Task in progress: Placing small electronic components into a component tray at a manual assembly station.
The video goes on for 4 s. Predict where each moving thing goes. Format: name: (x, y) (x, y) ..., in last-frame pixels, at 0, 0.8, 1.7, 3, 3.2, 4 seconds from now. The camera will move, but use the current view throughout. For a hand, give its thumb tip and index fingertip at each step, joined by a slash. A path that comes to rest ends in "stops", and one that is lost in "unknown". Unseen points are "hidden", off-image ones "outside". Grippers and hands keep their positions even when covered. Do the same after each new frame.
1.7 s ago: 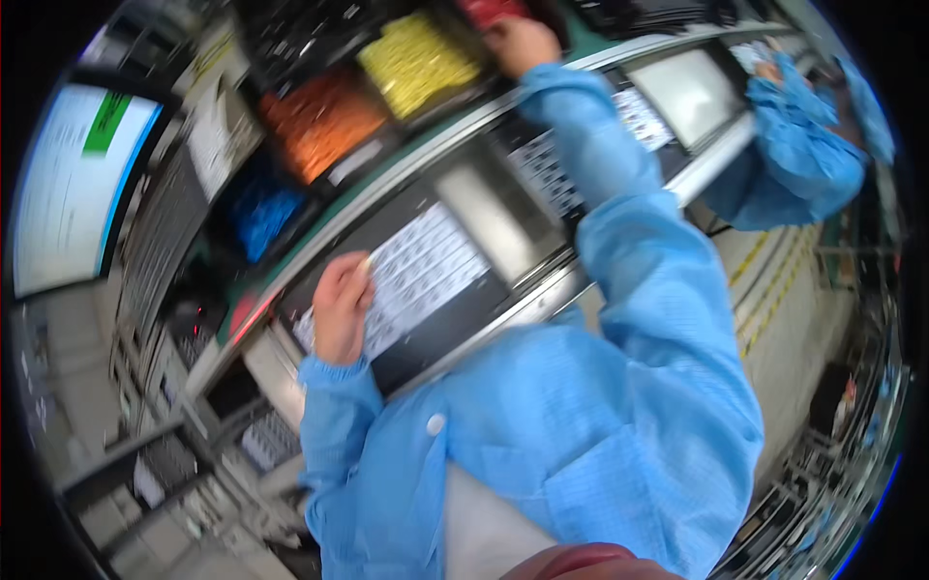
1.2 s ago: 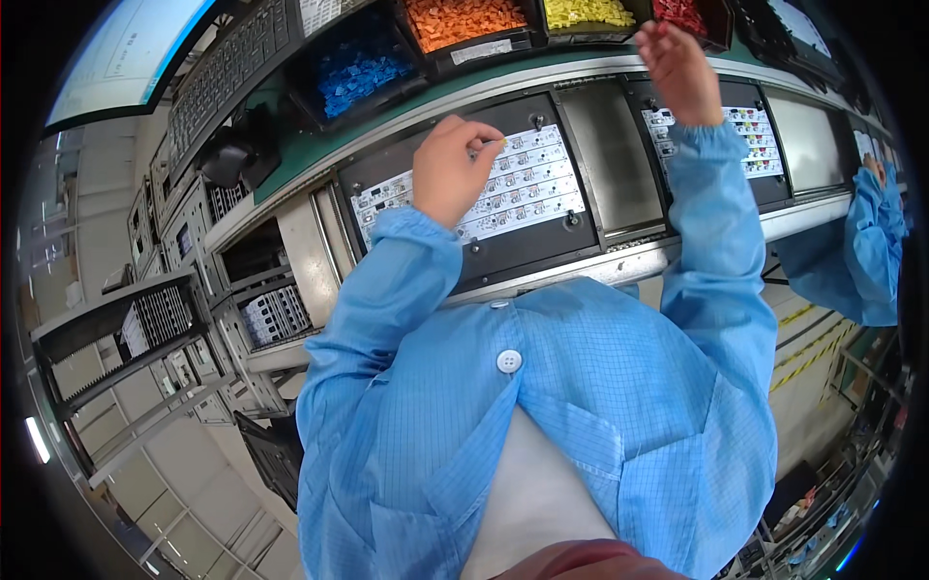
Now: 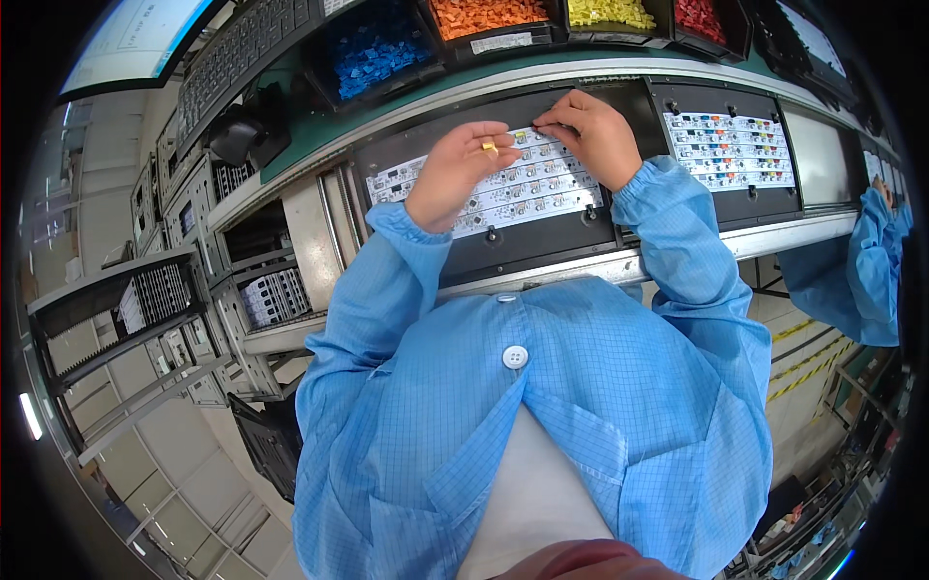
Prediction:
small yellow component: (488, 146) (494, 156) (444, 183) (464, 182) stops
small red component: (536, 125) (469, 165) stops
left hand: (496, 147)/(501, 125) (495, 157)/(504, 147) (451, 173)/(452, 166) (441, 169)/(441, 153) (447, 171)/(446, 154) (457, 178)/(463, 161)
right hand: (545, 130)/(541, 122) (566, 114)/(559, 104) (540, 115)/(516, 126) (495, 162)/(483, 144) (503, 158)/(490, 143) (504, 164)/(498, 156)

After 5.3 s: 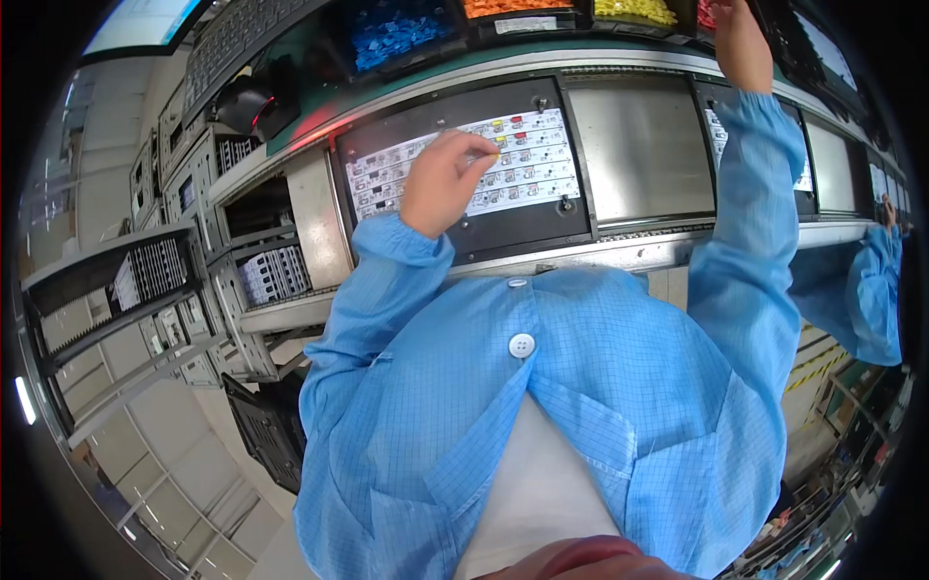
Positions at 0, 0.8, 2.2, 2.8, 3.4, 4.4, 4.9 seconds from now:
small yellow component: (496, 154) (506, 148) (538, 144) stops
small yellow component: hidden hidden (489, 130) hidden hidden (530, 156) (543, 159)
small red component: hidden (544, 107) (544, 135) (556, 141) stops
left hand: (492, 160)/(491, 150) (500, 153)/(502, 150) (496, 129)/(508, 113) (535, 126)/(543, 133) (525, 149)/(531, 139) (524, 163)/(528, 154) (532, 170)/(542, 162)
right hand: (710, 10)/outside (553, 117)/(541, 109) (571, 146)/(554, 135) (715, 2)/(722, 2) (699, 13)/(699, 11) outside (604, 91)/(587, 85)

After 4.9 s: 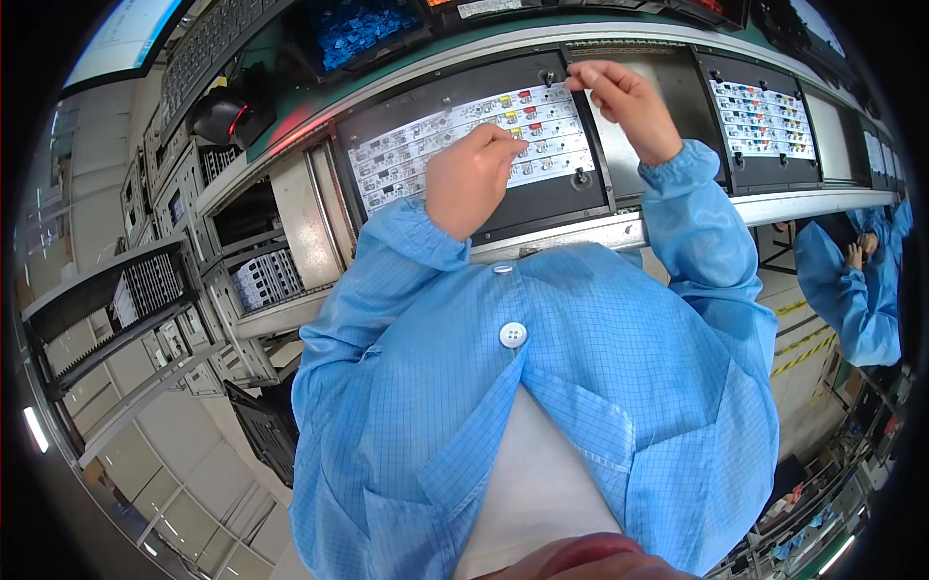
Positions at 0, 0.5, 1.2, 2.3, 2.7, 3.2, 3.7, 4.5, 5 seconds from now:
small yellow component: hidden (491, 139) (527, 151) (540, 162) (535, 169) (529, 177) stops
small red component: (568, 78) (548, 114) (536, 136) (549, 140) (547, 146) (544, 153) stops
left hand: (513, 158)/(522, 149) (490, 145)/(502, 129) (519, 160)/(524, 150) (530, 171)/(540, 169) (523, 290)/(565, 228) outside outside (393, 134)/(377, 114) (402, 135)/(393, 116)
right hand: (584, 73)/(566, 68) (558, 118)/(548, 109) (553, 138)/(542, 129) (559, 142)/(555, 133) (569, 129)/(562, 108) (589, 94)/(571, 83) (616, 89)/(591, 84) (553, 177)/(545, 162) (554, 173)/(551, 164)

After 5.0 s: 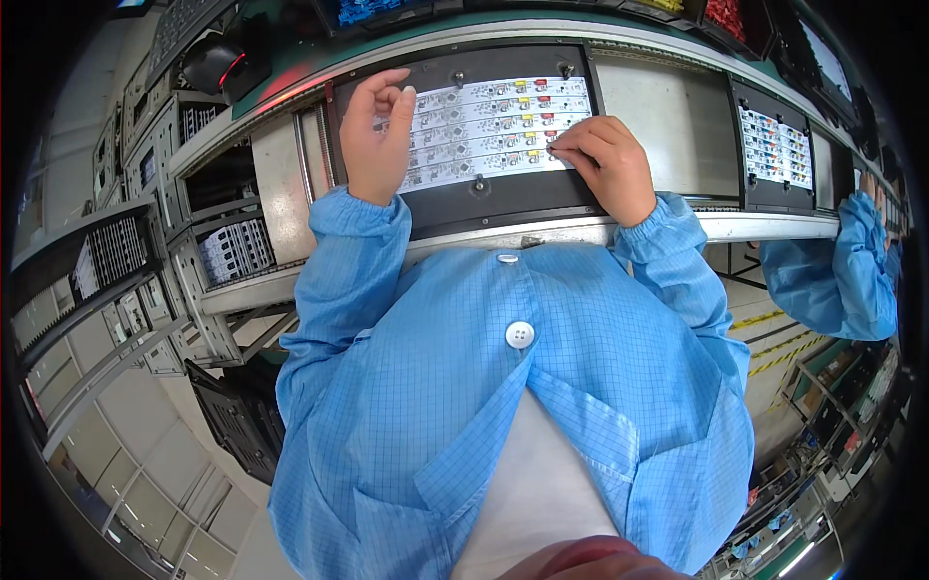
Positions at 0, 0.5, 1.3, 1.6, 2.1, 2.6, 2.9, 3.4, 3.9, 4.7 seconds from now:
small black component: hidden hidden hidden hidden hidden hidden (420, 42) (419, 59) (482, 79) (496, 69)
left hand: (412, 95)/(404, 75) (422, 96)/(418, 78) (576, 179)/(597, 158) unknown
right hand: (563, 153)/(562, 143) (593, 163)/(576, 145) unknown

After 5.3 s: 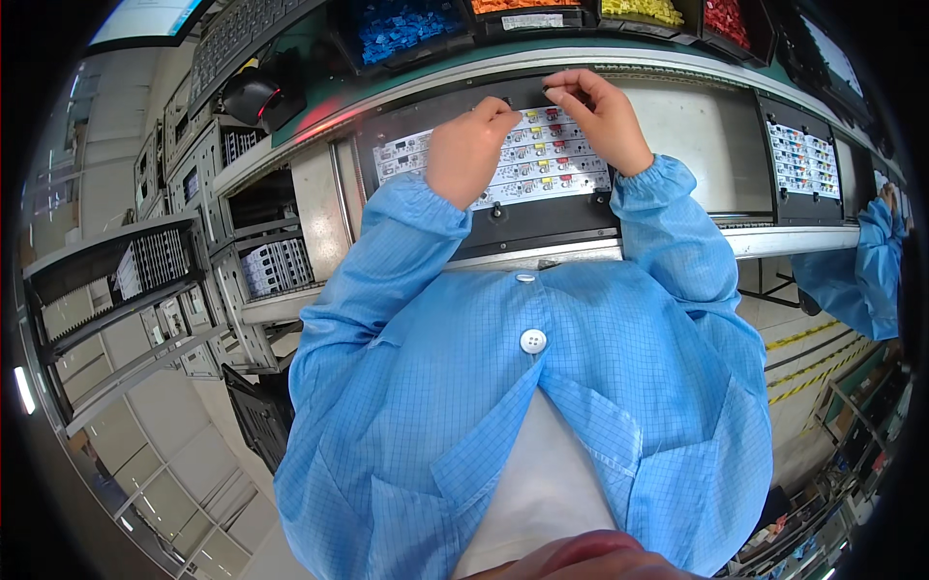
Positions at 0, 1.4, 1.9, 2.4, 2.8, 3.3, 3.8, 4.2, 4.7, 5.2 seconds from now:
small black component: (518, 116) hidden hidden (538, 123) (538, 123) (538, 123) (538, 123) (538, 123) hidden hidden
small black component: (547, 91) hidden (545, 121) (539, 154) hidden hidden hidden hidden hidden hidden
small black component: hidden hidden (505, 121) (513, 128) (547, 168) hidden hidden hidden hidden hidden
small blue component: hidden hidden hidden hidden hidden hidden hidden hidden (454, 111) (437, 133)
left hand: (502, 129)/(515, 120) (526, 145)/(527, 140) (506, 127)/(503, 112) (505, 132)/(513, 126) (540, 171)/(544, 165) (539, 167)/(549, 163) outside outside (456, 114)/(458, 101) (437, 118)/(443, 109)
right hand: (551, 96)/(544, 84) (584, 85)/(566, 78) (558, 124)/(552, 111) (552, 158)/(547, 151) (580, 134)/(575, 122) (584, 105)/(581, 94) outside outside (502, 114)/(498, 99) (506, 116)/(502, 104)

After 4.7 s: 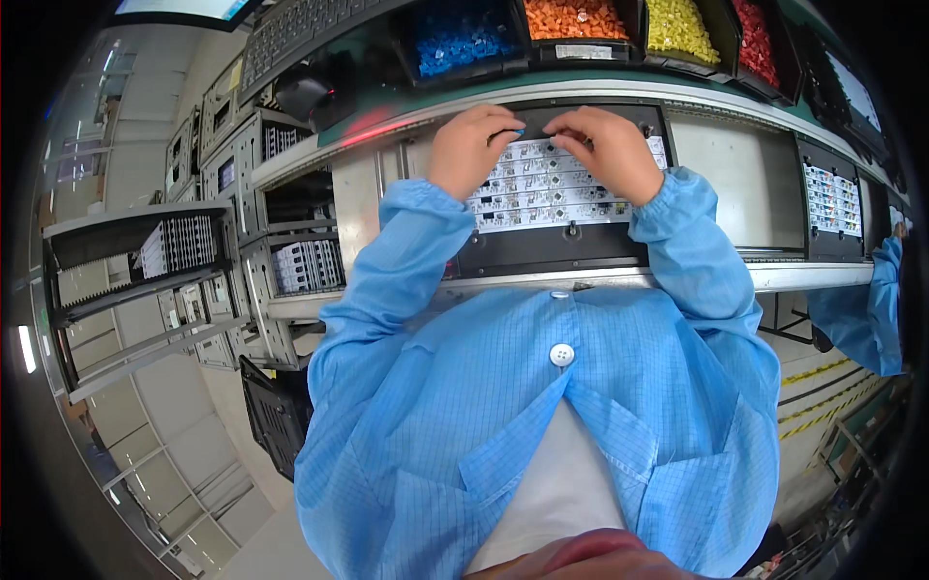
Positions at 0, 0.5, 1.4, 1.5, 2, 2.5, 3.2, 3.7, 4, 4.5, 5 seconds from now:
small blue component: (517, 132) (500, 150) (505, 151) (511, 153) (515, 147) (521, 146) (530, 145) (530, 145) (530, 145) hidden hidden
small blue component: hidden (505, 132) (523, 131) (523, 131) (523, 131) (523, 131) (515, 136) (534, 156) (537, 156) (536, 148) (545, 156)
small orange component: (550, 136) (548, 138) (523, 150) (524, 150) (531, 148) (548, 145) stops
left hand: (516, 135)/(519, 124) (499, 137)/(503, 129) (502, 151)/(499, 141) (506, 156)/(505, 146) (510, 150)/(507, 143) (520, 149)/(521, 144) (517, 142)/(515, 130) (526, 164)/(530, 155) (533, 162)/(533, 156) (536, 157)/(535, 146) (540, 159)/(540, 153)
right hand: (558, 140)/(555, 126) (561, 142)/(557, 131) (540, 150)/(537, 141) (540, 150)/(537, 141) (545, 146)/(541, 139) (557, 137)/(552, 127) (560, 124)/(554, 112) (567, 140)/(567, 128) stops

